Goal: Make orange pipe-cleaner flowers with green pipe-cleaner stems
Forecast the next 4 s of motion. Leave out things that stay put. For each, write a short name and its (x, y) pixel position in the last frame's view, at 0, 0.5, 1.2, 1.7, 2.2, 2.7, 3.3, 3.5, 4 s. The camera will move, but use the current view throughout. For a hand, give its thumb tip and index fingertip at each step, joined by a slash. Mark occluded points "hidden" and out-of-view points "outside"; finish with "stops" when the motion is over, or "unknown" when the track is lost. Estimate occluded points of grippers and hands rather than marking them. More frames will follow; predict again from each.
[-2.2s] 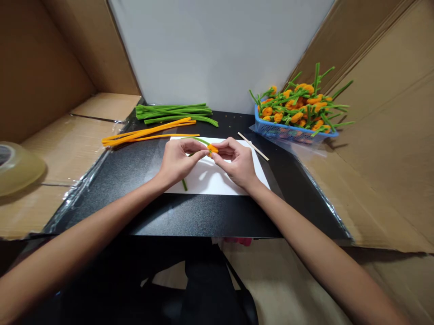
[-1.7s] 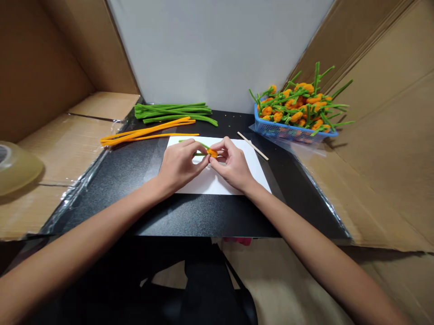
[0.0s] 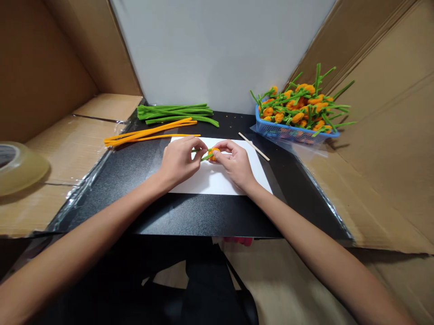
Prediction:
left hand: (203, 151)/(205, 152) (204, 151)/(206, 154) (211, 153)/(210, 152) (209, 154)/(204, 161) (208, 157)/(205, 162) (206, 156)/(204, 156) (198, 155)/(200, 158) (200, 156)/(202, 159) (211, 146)/(205, 145)
right hand: (210, 151)/(214, 150) (210, 151)/(214, 150) (212, 150)/(217, 152) (213, 150)/(216, 149) (211, 155)/(213, 155) (211, 160)/(210, 160) (217, 155)/(212, 155) (217, 156)/(213, 156) (221, 151)/(214, 155)

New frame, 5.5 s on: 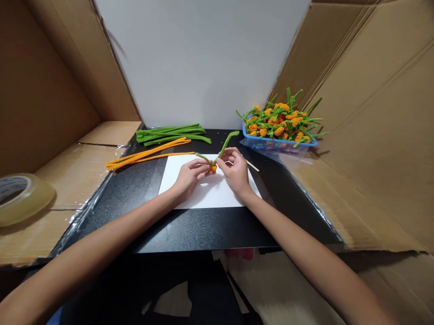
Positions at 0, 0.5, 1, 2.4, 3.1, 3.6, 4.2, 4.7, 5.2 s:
right hand: (216, 159)/(221, 156) (214, 163)/(205, 160) (216, 160)/(216, 159) (212, 169)/(210, 167) (209, 166)/(213, 171) (208, 164)/(212, 167) (209, 166)/(211, 170) stops

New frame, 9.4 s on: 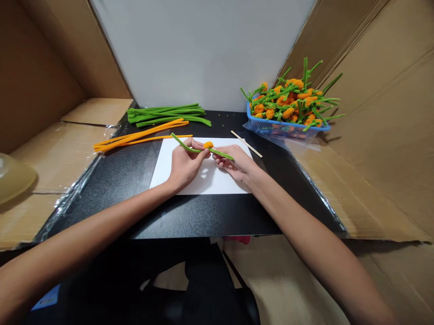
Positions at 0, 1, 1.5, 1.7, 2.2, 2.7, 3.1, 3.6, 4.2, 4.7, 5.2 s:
left hand: (213, 150)/(202, 152) (213, 149)/(204, 145) (210, 147)/(202, 150) (211, 146)/(204, 148) (212, 148)/(205, 149) (210, 160)/(214, 161) (212, 159)/(207, 160) (212, 152)/(205, 154) (210, 148)/(208, 151) (209, 152)/(203, 160) (207, 145)/(205, 151)
right hand: (208, 150)/(213, 154) (209, 149)/(209, 154) (212, 150)/(211, 155) (210, 149)/(208, 142) (210, 144)/(210, 144) (212, 147)/(213, 148) (208, 153)/(208, 153) (209, 151)/(208, 149) (209, 146)/(211, 148) (210, 149)/(204, 151) (208, 143)/(212, 143)

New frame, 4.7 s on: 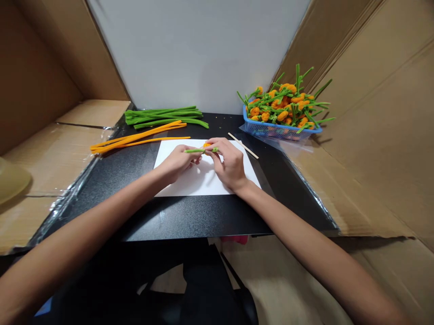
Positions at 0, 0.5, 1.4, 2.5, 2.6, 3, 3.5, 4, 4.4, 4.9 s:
left hand: (207, 154)/(201, 162) (205, 147)/(203, 153) (211, 149)/(203, 142) (206, 154)/(200, 148) (206, 154)/(199, 149) (205, 151)/(198, 148) (202, 150)/(196, 143) (204, 149)/(201, 145) (205, 149)/(201, 147) (208, 151)/(200, 150)
right hand: (208, 150)/(202, 153) (206, 145)/(210, 145) (207, 143)/(211, 139) (211, 147)/(198, 140) (209, 148)/(196, 142) (210, 146)/(205, 143) (206, 151)/(198, 149) (208, 148)/(203, 151) (209, 147)/(205, 152) (211, 147)/(206, 153)

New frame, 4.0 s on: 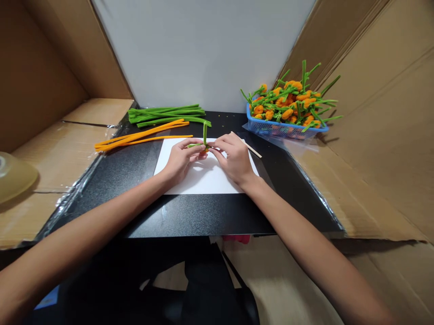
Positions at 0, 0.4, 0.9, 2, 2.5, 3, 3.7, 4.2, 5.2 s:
orange pipe-cleaner flower with green stem: (205, 149) (206, 148) (207, 149) (209, 148) (207, 146) (208, 147) (214, 147) (216, 148) (207, 152)
left hand: (207, 148)/(203, 144) (207, 148)/(204, 146) (210, 150)/(203, 149) (210, 155)/(204, 157) (215, 152)/(201, 151) (212, 151)/(199, 151) (213, 152)/(213, 148) (211, 157)/(217, 156) (211, 155)/(206, 158)
right hand: (211, 147)/(205, 149) (212, 146)/(208, 151) (213, 146)/(209, 152) (209, 151)/(220, 159) (209, 146)/(211, 155) (210, 145)/(208, 143) (212, 143)/(209, 139) (215, 136)/(211, 146) (205, 151)/(201, 154)

